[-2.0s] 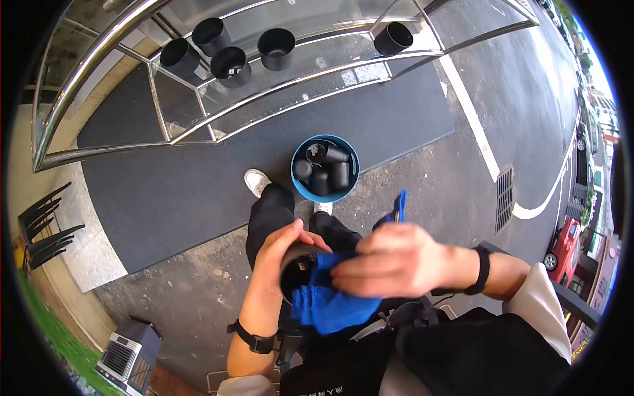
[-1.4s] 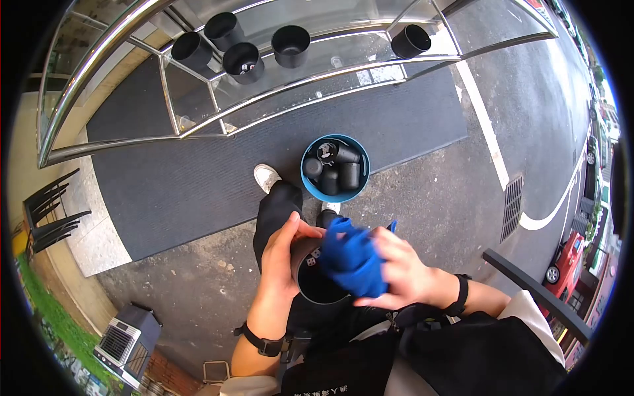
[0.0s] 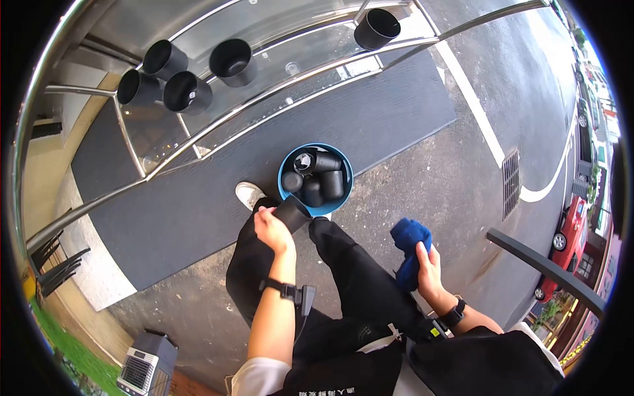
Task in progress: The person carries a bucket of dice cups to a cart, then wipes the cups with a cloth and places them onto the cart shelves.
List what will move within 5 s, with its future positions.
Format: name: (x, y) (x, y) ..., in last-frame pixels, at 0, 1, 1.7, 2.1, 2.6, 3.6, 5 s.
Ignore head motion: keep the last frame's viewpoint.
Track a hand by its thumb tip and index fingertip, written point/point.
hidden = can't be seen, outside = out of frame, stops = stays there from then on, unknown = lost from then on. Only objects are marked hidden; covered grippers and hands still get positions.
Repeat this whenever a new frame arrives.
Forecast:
blue cloth: (410, 247) (386, 244) (406, 254) (389, 249) (397, 248) (375, 223) (346, 238)
black dice cup: (291, 214) (301, 253) (311, 181) (298, 194) (328, 82) (332, 29) (332, 29)
left hand: (259, 207)/(272, 210) (259, 213)/(293, 224) (311, 174)/(307, 171) (275, 188)/(286, 185) (292, 79)/(327, 67) (191, 109)/(182, 94) (152, 196)/(156, 176)
right hand: (419, 244)/(410, 235) (390, 260)/(386, 235) (407, 262)/(407, 247) (391, 255)/(389, 248) (400, 252)/(396, 250) (378, 223)/(375, 220) (348, 250)/(355, 245)

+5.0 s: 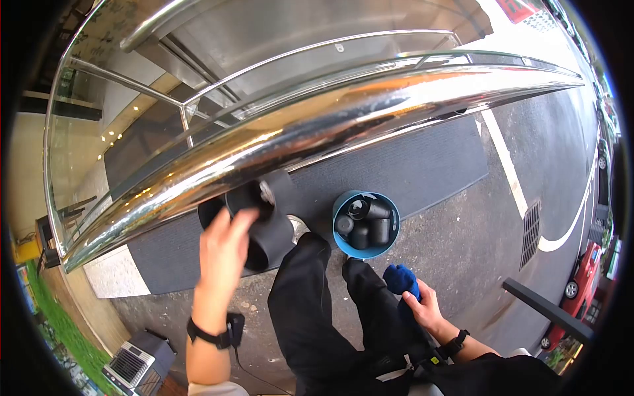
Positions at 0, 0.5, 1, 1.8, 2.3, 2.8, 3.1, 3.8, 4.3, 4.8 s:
blue cloth: (401, 283) (407, 284) (404, 286) (363, 310) (409, 304) (414, 300) (383, 301) (375, 299) (407, 312) (423, 307)
black dice cup: (213, 214) (213, 214) (212, 127) (336, 309) (349, 312) (385, 360) (381, 352) (385, 342) (347, 278) (357, 229)
left hand: (241, 232)/(253, 214) (242, 124)/(235, 104) (232, 146)/(195, 121) (377, 336)/(330, 288) (330, 333)/(344, 288) (408, 359)/(380, 373) (392, 355)/(371, 361) (396, 344)/(377, 343) (366, 291)/(332, 273) (368, 223)/(345, 228)
right hand: (403, 294)/(407, 289) (407, 291)/(410, 290) (400, 286)/(403, 285) (376, 337)/(380, 292) (419, 340)/(411, 292) (442, 295)/(403, 288) (414, 318)/(386, 303) (404, 298)/(378, 307) (418, 296)/(405, 305) (432, 295)/(423, 305)

